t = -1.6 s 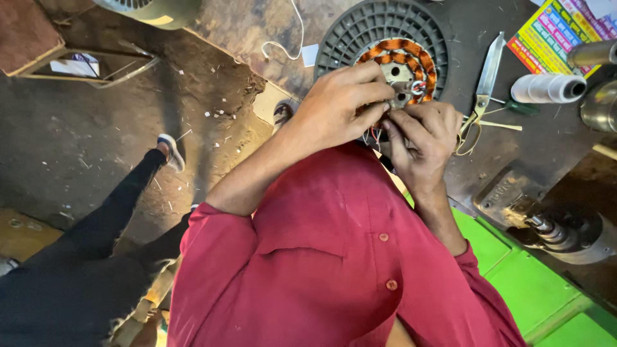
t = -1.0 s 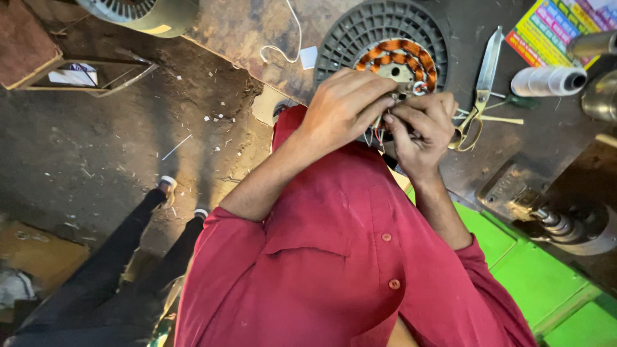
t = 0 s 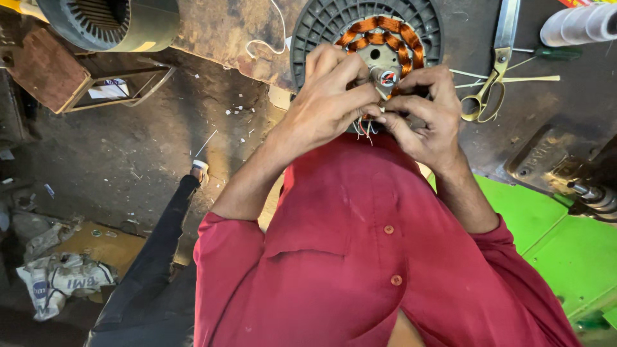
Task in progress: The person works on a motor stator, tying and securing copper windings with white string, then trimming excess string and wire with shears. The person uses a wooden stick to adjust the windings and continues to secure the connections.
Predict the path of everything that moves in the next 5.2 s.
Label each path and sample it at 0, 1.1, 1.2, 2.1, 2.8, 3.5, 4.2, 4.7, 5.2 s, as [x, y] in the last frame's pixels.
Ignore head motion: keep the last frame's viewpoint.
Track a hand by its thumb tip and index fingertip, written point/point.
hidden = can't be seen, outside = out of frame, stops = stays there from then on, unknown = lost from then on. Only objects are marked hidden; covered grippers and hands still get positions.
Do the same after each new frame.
copper-wound motor stator: [379, 62] [369, 61] [367, 57] [374, 68] [359, 63] [367, 70] [366, 66] [366, 48] [365, 111]
left hand: [375, 111]/[371, 101] [355, 123]/[357, 104] [372, 127]/[378, 106] [357, 104]/[356, 95] [350, 113]/[359, 103] [353, 107]/[358, 101] [368, 116]/[359, 101] [360, 115]/[357, 96] [375, 147]/[368, 129]
right hand: [378, 117]/[388, 105] [416, 140]/[409, 106] [399, 132]/[399, 117] [371, 109]/[382, 95] [377, 117]/[382, 106] [374, 113]/[385, 102] [374, 115]/[381, 104] [377, 105]/[385, 92] unknown

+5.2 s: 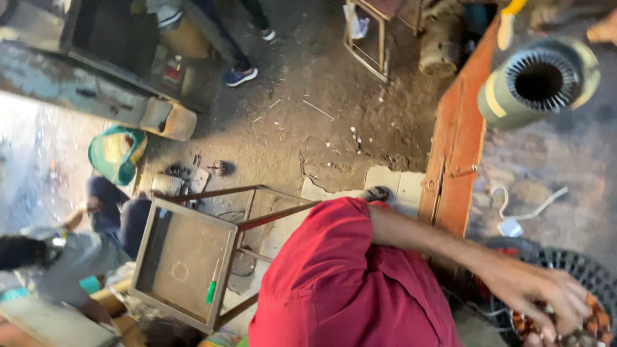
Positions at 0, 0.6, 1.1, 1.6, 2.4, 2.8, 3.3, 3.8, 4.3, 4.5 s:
copper-wound motor stator: [561, 323] [570, 309] [584, 302] [597, 334] outside outside [608, 307] outside outside outside
left hand: outside/[552, 332] [590, 339]/outside outside/[584, 345] outside [575, 307]/[607, 327] [572, 317]/[595, 337] [567, 322]/[585, 332] [570, 339]/[606, 319] [590, 327]/outside outside

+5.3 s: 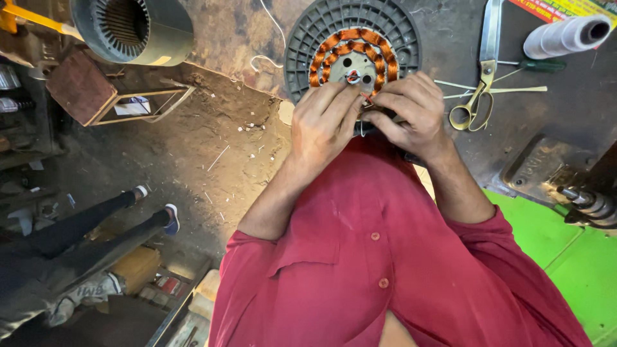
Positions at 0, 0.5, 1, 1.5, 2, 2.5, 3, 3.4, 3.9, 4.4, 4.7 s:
left hand: [360, 98]/[358, 86] [359, 100]/[357, 91] [358, 100]/[356, 93] [359, 100]/[359, 92] [353, 108]/[354, 101] [352, 119]/[364, 109] [368, 121]/[359, 109] [363, 117]/[363, 110] [370, 122]/[366, 102] [366, 123]/[319, 65] [355, 109]/[332, 76]
right hand: [368, 110]/[376, 100] [366, 108]/[376, 102] [372, 107]/[379, 101] [374, 109]/[378, 103] [376, 115]/[379, 109] [373, 116]/[377, 111] [373, 119]/[376, 113] [375, 117]/[376, 109] [373, 116]/[379, 98] [370, 113]/[371, 102] [373, 96]/[384, 97]

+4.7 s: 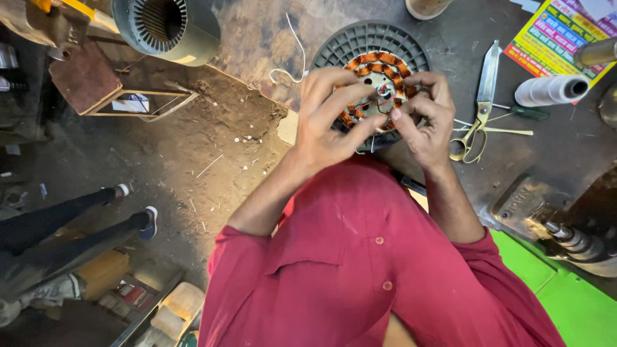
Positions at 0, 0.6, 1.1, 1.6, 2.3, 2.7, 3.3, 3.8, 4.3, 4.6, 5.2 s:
left hand: [382, 121]/[367, 88] [389, 99]/[381, 91] [389, 94]/[379, 88] [383, 93]/[388, 84] [399, 108]/[396, 97] [392, 106]/[391, 102] [381, 91]/[377, 83] [381, 89]/[375, 77] [392, 104]/[385, 93] [396, 99]/[387, 89] [400, 96]/[380, 85]
right hand: [393, 114]/[402, 116] [392, 111]/[403, 113] [378, 112]/[390, 102] [378, 111]/[386, 100] [376, 109]/[390, 106] [377, 119]/[391, 107] [389, 109]/[397, 96] [381, 113]/[385, 100] [382, 109]/[392, 101] [386, 104]/[395, 96] [390, 104]/[395, 96]

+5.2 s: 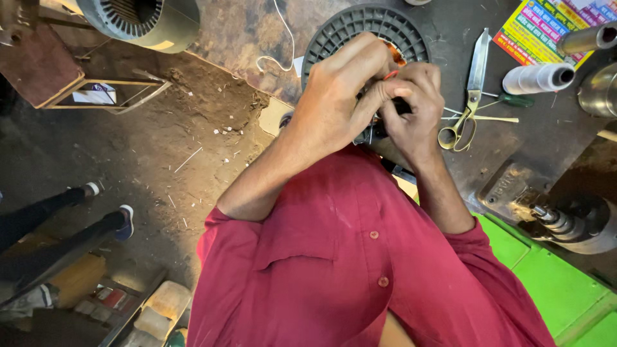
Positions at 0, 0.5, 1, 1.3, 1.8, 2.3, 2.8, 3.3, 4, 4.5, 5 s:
copper-wound motor stator: [378, 77] [384, 85] [403, 66] [432, 62] [415, 87] [464, 82] [463, 57] [325, 76] stops
white lead wire piece: hidden hidden hidden hidden [442, 74] outside [282, 83] [267, 104] [250, 127] [263, 185] [278, 181]
left hand: [402, 88]/[381, 76] [405, 93]/[385, 77] [413, 92]/[394, 74] [414, 91]/[395, 78] [420, 69]/[401, 71] [442, 56]/[421, 58] [272, 93]/[268, 89] [294, 165]/[295, 163] [266, 136]/[266, 114] [258, 182]/[268, 175] [284, 181]/[284, 172]
right hand: [383, 96]/[389, 87] [377, 99]/[387, 86] [370, 100]/[388, 88] [375, 100]/[391, 89] [360, 118]/[404, 87] [367, 113]/[410, 76] [413, 92]/[447, 64] [306, 102]/[304, 95] [259, 99]/[258, 95] [298, 124]/[301, 120] [294, 177]/[280, 168]

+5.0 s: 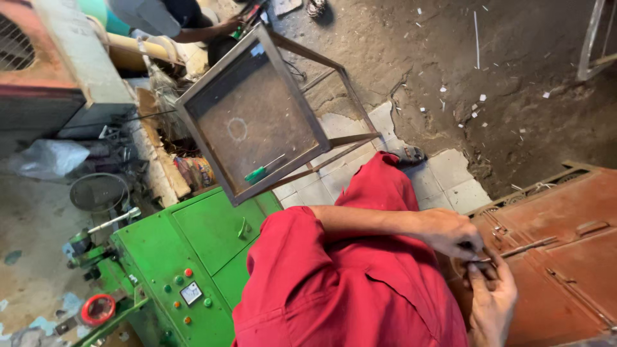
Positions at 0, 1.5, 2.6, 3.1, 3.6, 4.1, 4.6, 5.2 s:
white lead wire piece: [479, 260] outside outside outside outside hidden hidden hidden
white lead wire piece: hidden hidden [491, 337] outside outside outside outside outside
left hand: [471, 258]/[473, 253] [559, 298]/[602, 287] [496, 320]/[528, 326] [516, 344]/outside outside outside outside outside
right hand: [468, 266]/[478, 249] outside outside outside outside outside outside outside

